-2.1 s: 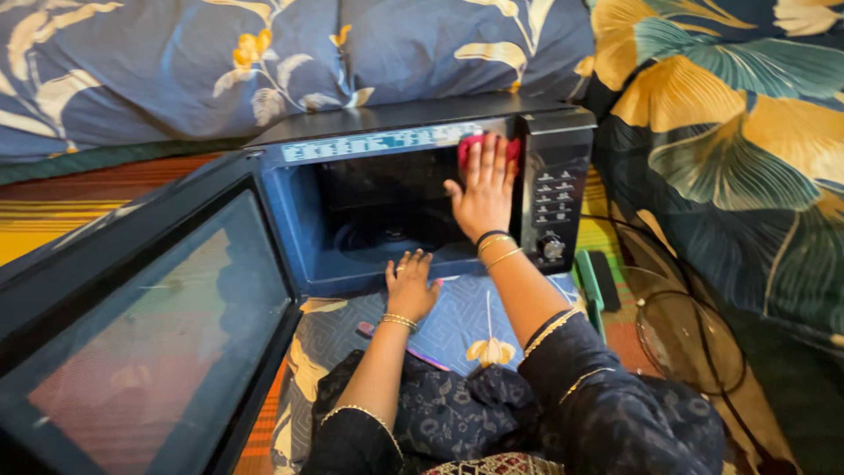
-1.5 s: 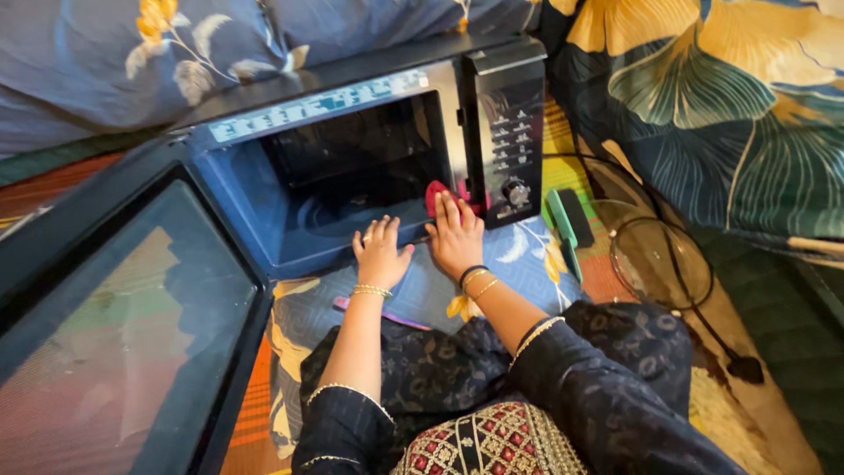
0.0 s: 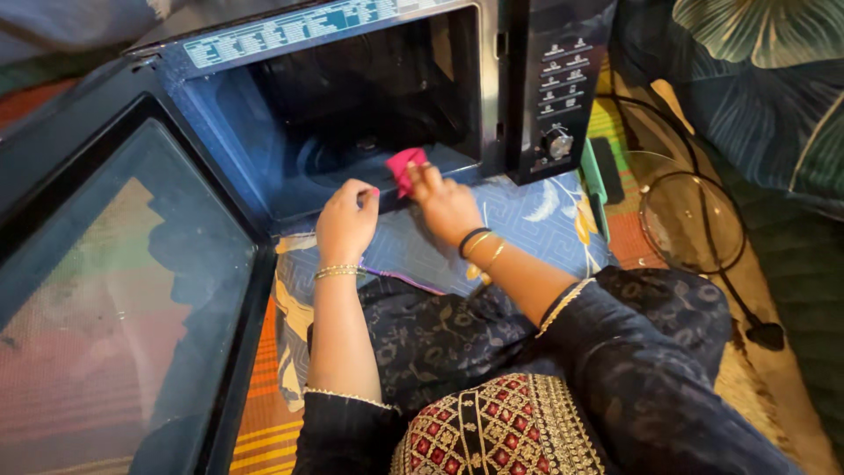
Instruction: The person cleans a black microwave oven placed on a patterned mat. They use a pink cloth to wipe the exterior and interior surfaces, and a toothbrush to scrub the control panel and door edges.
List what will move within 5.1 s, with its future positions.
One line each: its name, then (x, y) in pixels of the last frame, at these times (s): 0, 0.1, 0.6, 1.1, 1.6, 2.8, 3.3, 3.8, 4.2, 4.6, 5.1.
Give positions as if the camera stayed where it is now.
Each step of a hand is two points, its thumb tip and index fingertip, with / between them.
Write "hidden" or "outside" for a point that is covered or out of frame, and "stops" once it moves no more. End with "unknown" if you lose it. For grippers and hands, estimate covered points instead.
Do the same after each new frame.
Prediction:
pink cloth: (407, 170) (434, 164) (477, 198) (469, 235) (476, 228) stops
pink and purple toothbrush: (392, 276) (392, 276) (392, 276) (407, 266) (561, 190) (617, 88) (640, 81) (680, 73) (638, 77) (654, 75) (656, 80)
left hand: (374, 191)/(368, 193) (381, 203)/(371, 209) (371, 229)/(343, 239) (379, 241)/(357, 236) (508, 157)/(494, 154) (547, 159)/(533, 118) (542, 171)/(527, 125) (545, 174)/(527, 126) (545, 180)/(528, 127) (543, 184)/(533, 131) (540, 180)/(535, 129)
right hand: (426, 197)/(413, 164) (452, 191)/(441, 157) (500, 224)/(488, 193) (489, 260)/(477, 209) (515, 203)/(485, 201) (608, 103)/(601, 95) (628, 95)/(622, 87) (678, 82)/(667, 75) (629, 86)/(624, 79) (645, 83)/(639, 74) (645, 90)/(638, 83)

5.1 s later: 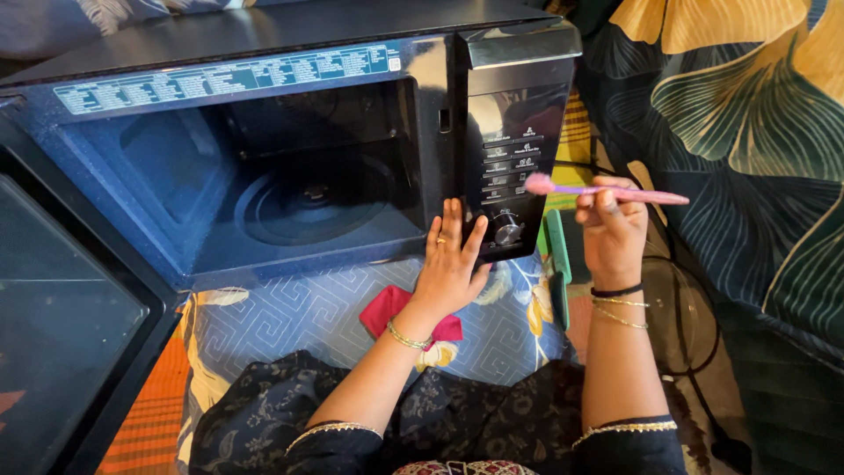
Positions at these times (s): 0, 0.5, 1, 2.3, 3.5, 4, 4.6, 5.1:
pink and purple toothbrush: (607, 191) (608, 197) (590, 198) (573, 195) (406, 360) (418, 365) (581, 325) (498, 240)
left hand: (489, 264)/(482, 216) (486, 263)/(483, 216) (488, 264)/(485, 216) (484, 268)/(488, 217) (371, 323)/(379, 313) (374, 348)/(371, 337) (396, 434)/(400, 413) outside
right hand: (603, 191)/(598, 180) (595, 195)/(591, 186) (581, 198)/(578, 189) (567, 194)/(564, 183) (410, 366)/(399, 367) (445, 383)/(445, 364) (602, 341)/(614, 346) (517, 292)/(524, 293)

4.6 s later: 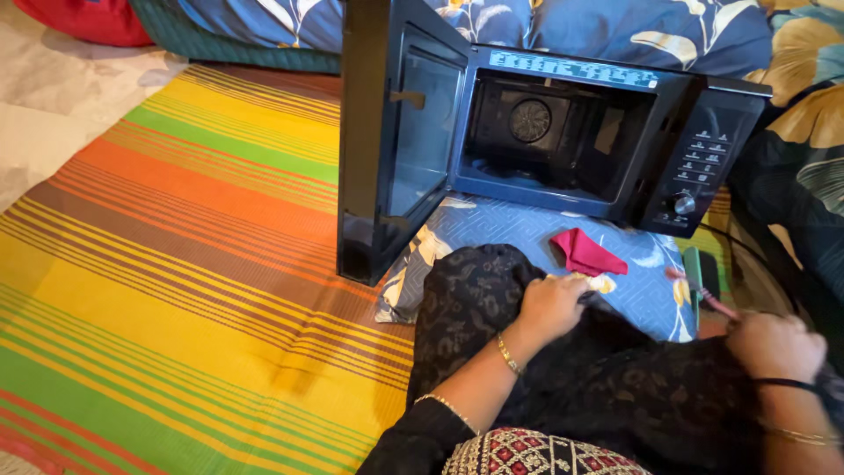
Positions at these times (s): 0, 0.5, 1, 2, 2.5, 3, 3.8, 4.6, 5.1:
pink and purple toothbrush: (719, 305) (713, 163) (622, 96) (563, 79) (546, 88) (604, 94) (658, 77) (613, 58) (638, 66)
left hand: (579, 306)/(584, 293) (533, 286)/(535, 264) (513, 290)/(521, 264) (521, 209)/(503, 181) (521, 224)/(502, 185) (509, 229)/(496, 190) (488, 228)/(483, 196) (515, 204)/(511, 181) (512, 200)/(511, 182)
right hand: (738, 317)/(747, 328) (720, 194)/(717, 205) (637, 104)/(632, 116) (570, 95)/(570, 82) (546, 108)/(551, 93) (600, 106)/(605, 99) (660, 78)/(660, 79) (620, 57)/(635, 55) (647, 64)/(656, 65)

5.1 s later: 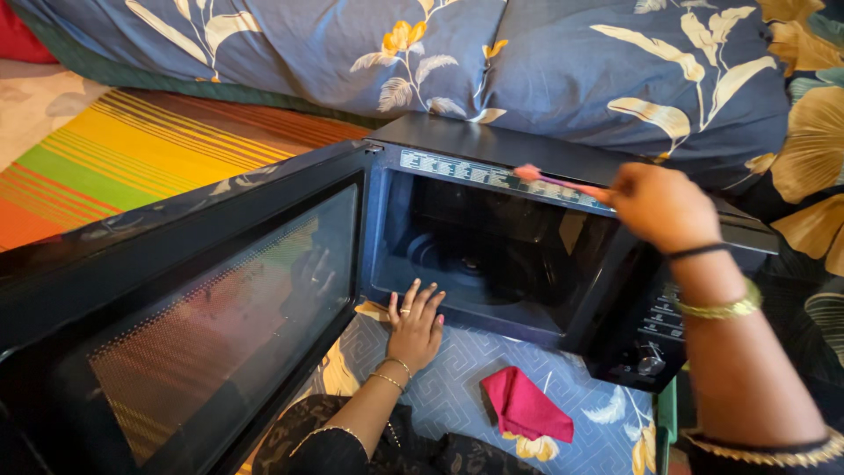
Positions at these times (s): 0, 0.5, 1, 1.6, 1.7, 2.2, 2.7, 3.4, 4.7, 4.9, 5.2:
pink and purple toothbrush: (589, 190) (537, 180) (515, 178) (556, 190) (510, 178) (737, 294) (685, 411) (732, 392) (647, 250) (605, 243) (589, 235)
left hand: (439, 318)/(441, 293) (439, 318)/(441, 293) (440, 318)/(442, 294) (438, 316)/(440, 292) (437, 315)/(439, 293) (432, 315)/(438, 294) (430, 317)/(436, 294) (419, 322)/(415, 288) (411, 313)/(388, 281) (409, 318)/(385, 286) (411, 324)/(382, 291)
right hand: (600, 192)/(613, 190) (553, 187)/(559, 183) (528, 184)/(534, 184) (564, 194)/(574, 195) (518, 182)/(527, 182) (742, 302)/(778, 329) (703, 445)/(676, 439) (744, 416)/(707, 408) (636, 260)/(628, 261) (594, 249)/(591, 247) (576, 244)/(572, 243)

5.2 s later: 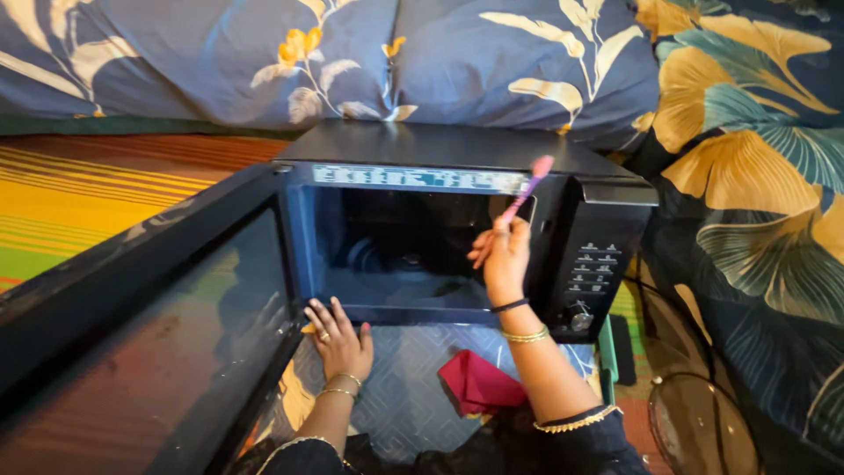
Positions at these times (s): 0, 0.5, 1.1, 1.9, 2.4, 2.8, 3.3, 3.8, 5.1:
pink and purple toothbrush: (512, 211) (520, 210) (492, 221) (397, 209) (330, 208) (327, 215) (335, 232) (366, 303) (345, 333)
left hand: (367, 326)/(332, 300) (364, 323)/(331, 296) (364, 322)/(331, 295) (370, 319)/(337, 293) (372, 319)/(341, 290) (371, 320)/(339, 292) (373, 318)/(340, 290) (370, 315)/(339, 291) (357, 335)/(339, 316)
right hand: (502, 221)/(499, 221) (512, 219)/(502, 218) (490, 228)/(476, 231) (398, 225)/(391, 234) (334, 223)/(333, 235) (334, 229)/(336, 238) (341, 244)/(348, 251) (375, 309)/(383, 312) (357, 335)/(352, 352)

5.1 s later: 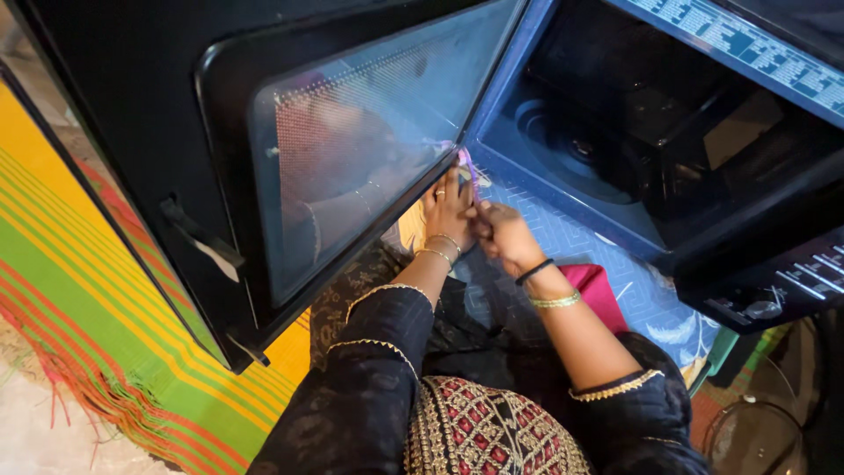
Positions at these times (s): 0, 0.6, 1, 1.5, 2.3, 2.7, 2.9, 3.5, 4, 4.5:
pink and purple toothbrush: (475, 195) (478, 204) (477, 200) (481, 199) (480, 195) (471, 197) (471, 195) (496, 183) (480, 186) (478, 189)
right hand: (486, 203)/(471, 217) (486, 205)/(477, 220) (483, 197)/(478, 207) (490, 196)/(483, 205) (482, 208)/(484, 203) (477, 215)/(482, 212) (477, 216)/(481, 212) (498, 202)/(505, 193) (484, 201)/(485, 193) (485, 201)/(475, 209)

